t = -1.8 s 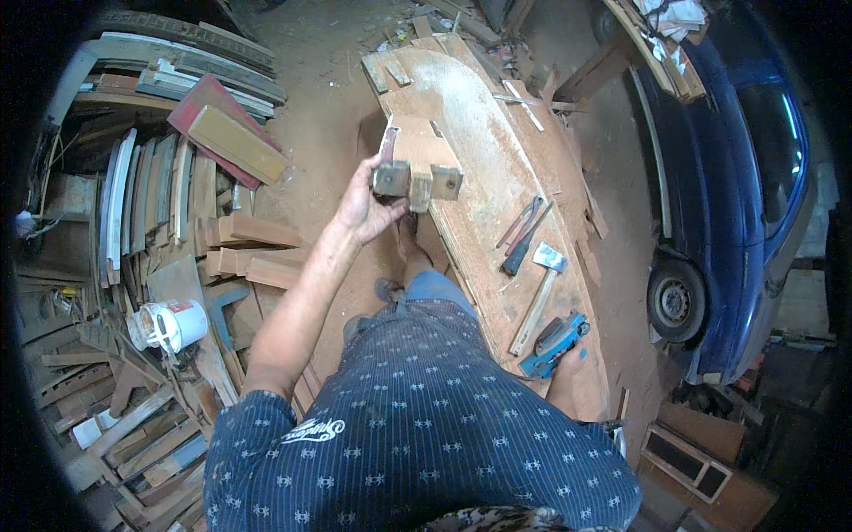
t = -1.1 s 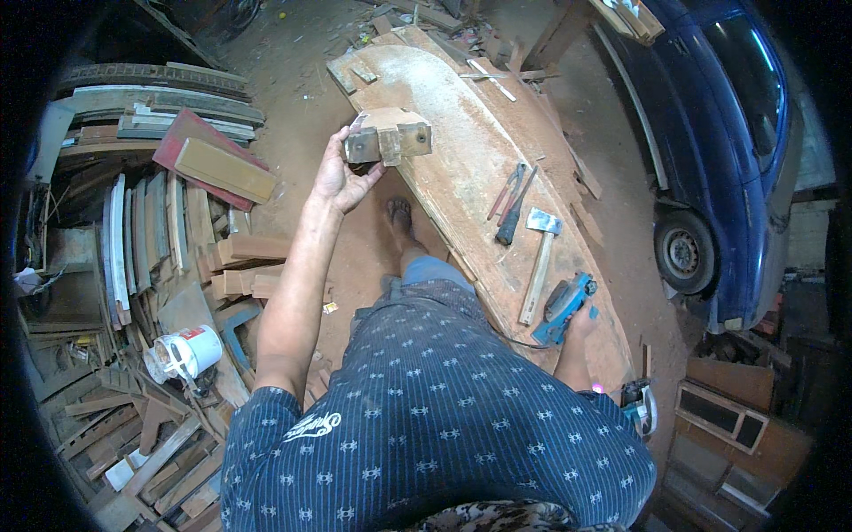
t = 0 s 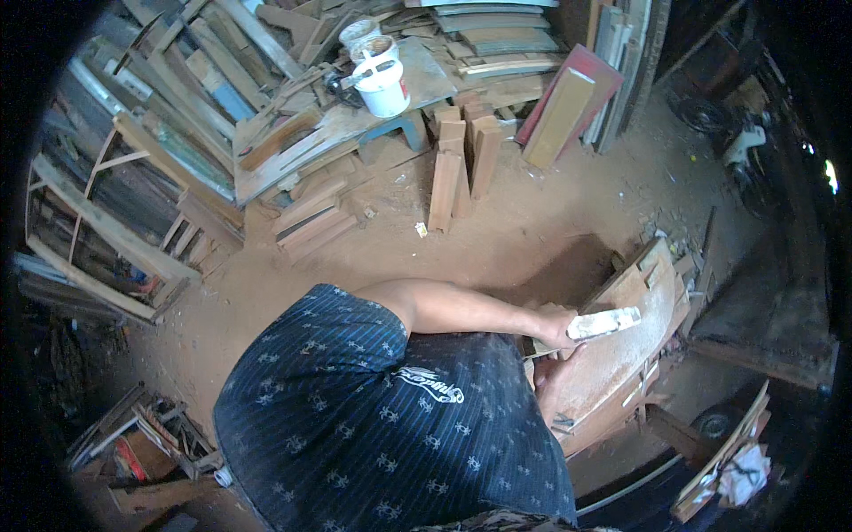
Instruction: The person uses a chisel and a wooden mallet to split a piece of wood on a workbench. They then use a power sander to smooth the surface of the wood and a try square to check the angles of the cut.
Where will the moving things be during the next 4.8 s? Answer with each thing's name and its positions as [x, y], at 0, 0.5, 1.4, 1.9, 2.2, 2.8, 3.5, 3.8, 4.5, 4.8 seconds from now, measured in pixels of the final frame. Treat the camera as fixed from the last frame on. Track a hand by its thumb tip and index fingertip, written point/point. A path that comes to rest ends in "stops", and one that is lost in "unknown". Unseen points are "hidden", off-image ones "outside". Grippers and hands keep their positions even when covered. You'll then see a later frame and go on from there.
wooden plank with tenon and old paint: [595, 326] [613, 338] [577, 339] [547, 366] [527, 364] [618, 361] [656, 385] [651, 386] [665, 379] [673, 380]
try square with red and black handle: hidden hidden [272, 155] [269, 181] [244, 173] [400, 219] [675, 404] [685, 416] [675, 362] [681, 362]
left hand: [573, 349]/[569, 328] [589, 361]/[594, 342] [344, 183]/[338, 186] [266, 200]/[265, 206] [238, 196]/[238, 196] [412, 253]/[414, 251] [646, 393]/[648, 388] [630, 412]/[641, 377] [656, 399]/[657, 377] [668, 397]/[666, 377]
right hand: [580, 347]/[561, 335] [594, 329]/[570, 319] [595, 351]/[578, 356] [573, 379]/[559, 391] [553, 386]/[536, 396] [626, 382]/[605, 365] [646, 405]/[650, 403] [672, 405]/[674, 400] [652, 386]/[651, 379] [660, 382]/[657, 377]

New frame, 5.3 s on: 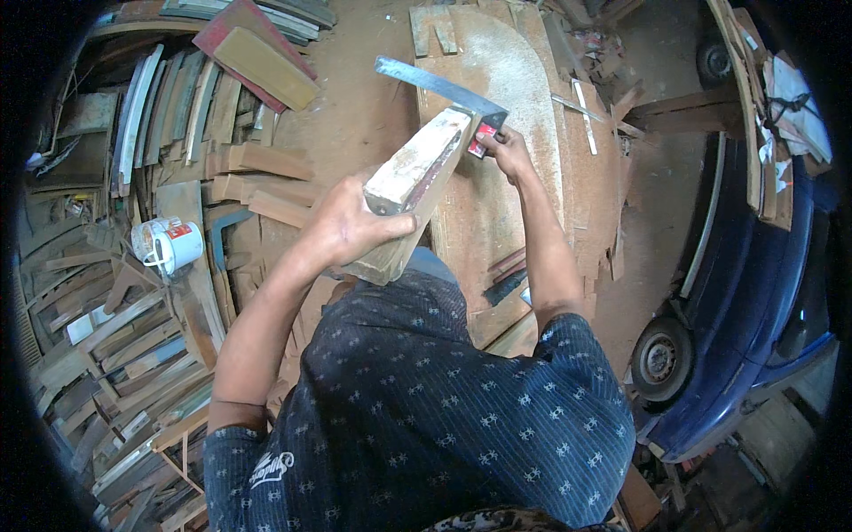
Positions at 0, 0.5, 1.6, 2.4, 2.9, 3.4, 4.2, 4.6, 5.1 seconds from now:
wooden plank with tenon and old paint: [415, 180] [412, 186] [405, 203] [397, 192] [394, 183] [395, 177] [381, 172] [373, 159] [452, 97]
try square with red and black handle: [463, 98] [453, 104] [603, 220] [417, 160] [416, 155] [464, 120] [436, 117] [523, 129] [523, 129]
left hand: [413, 223]/[403, 182] [413, 231]/[396, 198] [381, 207]/[365, 181] [352, 177]/[366, 166] [348, 171]/[361, 160] [328, 176]/[344, 169] [308, 163]/[323, 158] [297, 148]/[323, 150] [266, 170]/[304, 163]
right hand: [477, 135]/[477, 128] [471, 139]/[472, 132] [530, 229]/[532, 218] [435, 218]/[433, 204] [431, 212]/[429, 198] [466, 170]/[466, 167] [449, 156]/[448, 151] [446, 171]/[466, 131] [451, 158]/[477, 140]

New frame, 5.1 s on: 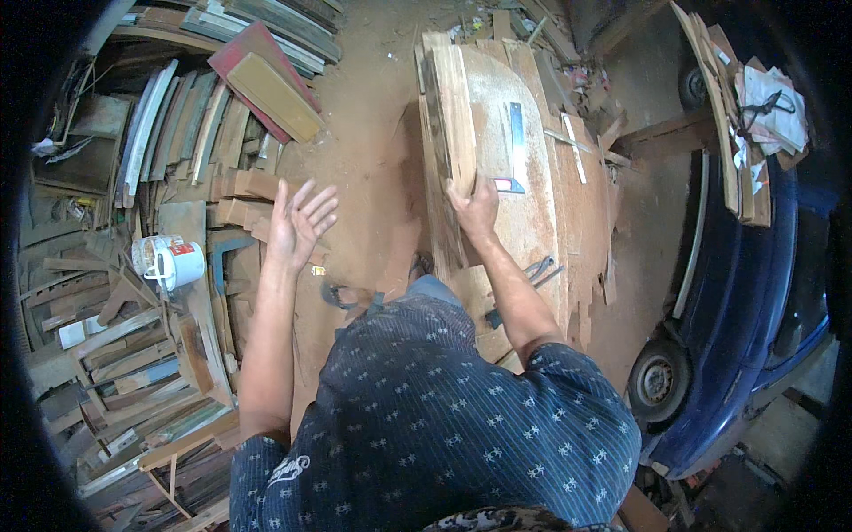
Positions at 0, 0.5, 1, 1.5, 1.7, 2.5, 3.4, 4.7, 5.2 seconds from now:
wooden plank with tenon and old paint: [451, 126] [443, 142] [449, 158] stops
blue electric planer: hidden hidden [530, 413] [515, 399] [522, 360] [465, 273] [442, 100] [464, 268] [459, 192]
left hand: [280, 182]/[314, 182] [308, 302]/[306, 310] [317, 231]/[312, 239] [389, 223]/[383, 221] [425, 215]/[422, 193] [446, 202]/[456, 193] [314, 267]/[311, 272] [471, 234]/[470, 207] [461, 172]/[481, 158]
right hand: [450, 183]/[474, 167] [431, 164]/[453, 165] [531, 360]/[548, 364] [530, 400]/[527, 402] [548, 382]/[527, 382] [480, 299]/[479, 302] [475, 87]/[467, 113] [482, 273]/[476, 285] [476, 194]/[472, 214]

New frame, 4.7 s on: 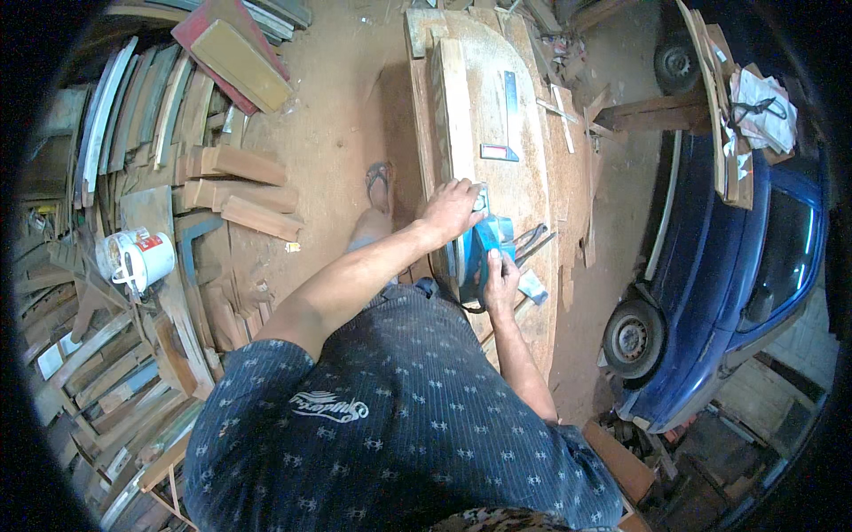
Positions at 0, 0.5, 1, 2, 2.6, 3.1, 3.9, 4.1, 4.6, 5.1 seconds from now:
wooden plank with tenon and old paint: [454, 133] [454, 133] [454, 133] [454, 133] [454, 133] [446, 118] [400, 116] [410, 92] [425, 48] [404, 11]
blue electric planer: [479, 246] [473, 170] [458, 70] [462, 81] [474, 183] [499, 278] [543, 349] [543, 349] hidden hidden
try square with red and black handle: [511, 129] [511, 129] [511, 129] [511, 129] [511, 129] [511, 129] [511, 129] [511, 129] [508, 114] [455, 48]
left hand: [483, 212]/[481, 184] [469, 147]/[488, 134] [464, 234]/[476, 219] [457, 239]/[470, 217] [406, 198]/[405, 183] [470, 174]/[440, 156] [336, 143]/[324, 129] [349, 110]/[336, 96] [394, 81]/[383, 69] [389, 26]/[385, 21]
right hand: [495, 250]/[486, 261] [492, 173]/[483, 191] [475, 54]/[469, 78] [479, 56]/[472, 78] [492, 181]/[482, 190] [519, 283]/[518, 278] [544, 280]/[554, 286] [499, 182]/[525, 182] [501, 140]/[520, 146] [459, 86]/[458, 85]

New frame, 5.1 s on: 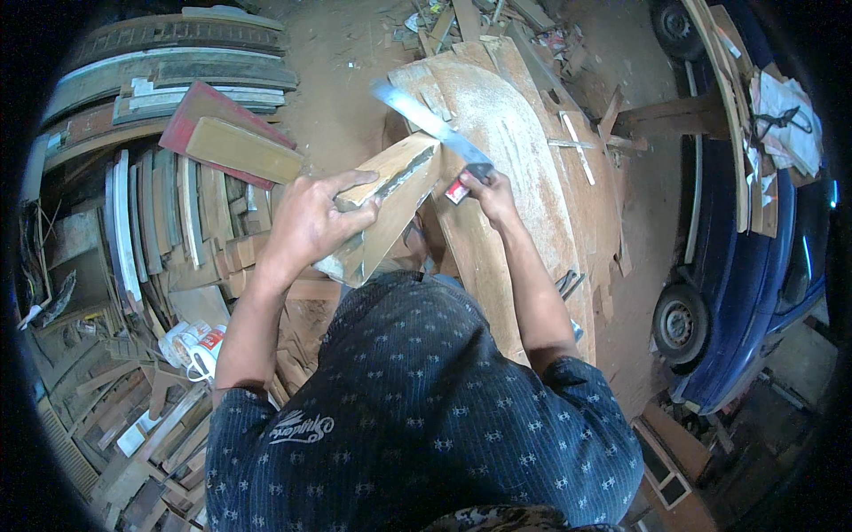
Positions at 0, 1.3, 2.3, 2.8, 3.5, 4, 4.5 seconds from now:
wooden plank with tenon and old paint: [379, 199] [294, 216] [344, 161] [351, 211] [353, 240] [344, 260] [346, 257]
try square with red and black handle: [450, 137] [324, 174] [431, 118] [448, 123] [413, 149] [381, 186] [338, 236]
left hand: [371, 207]/[366, 184] [383, 211]/[335, 172] [359, 241]/[343, 212] [280, 231]/[301, 227] [294, 217]/[314, 218] [314, 202]/[337, 199] [314, 195]/[343, 188]
right hand: [464, 175]/[464, 170] [383, 214]/[388, 210] [458, 146]/[458, 140] [465, 163]/[466, 159] [445, 176]/[446, 168] [440, 209]/[437, 201] [428, 248]/[424, 236]

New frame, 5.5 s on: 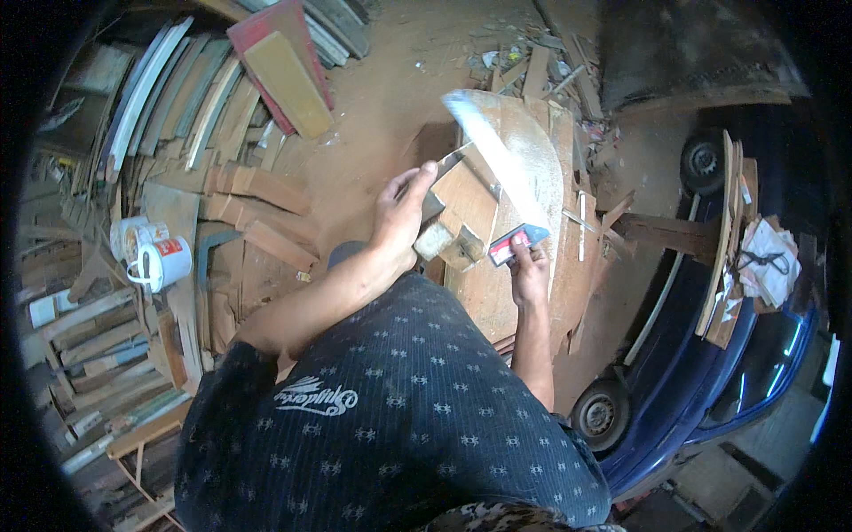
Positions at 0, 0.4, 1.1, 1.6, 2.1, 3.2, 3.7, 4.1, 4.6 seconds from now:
wooden plank with tenon and old paint: [459, 206] [490, 241] [505, 237] [520, 220] [533, 207] [476, 198] [472, 232] stops
try square with red and black handle: [513, 184] [545, 210] stops
left hand: [428, 171]/[429, 176] [487, 291]/[460, 246] [467, 304]/[477, 270] [468, 301]/[480, 254] [462, 301]/[465, 236] [320, 255]/[315, 240] [379, 236]/[370, 216] [373, 291]/[366, 273] [419, 306]/[415, 291]
right hand: [513, 241]/[510, 232] [510, 241]/[484, 241] [514, 240]/[522, 241] [531, 239]/[537, 232] [546, 244]/[545, 226] [467, 256]/[496, 245] [509, 371]/[527, 378] [481, 441]/[486, 440] [519, 442]/[502, 438]

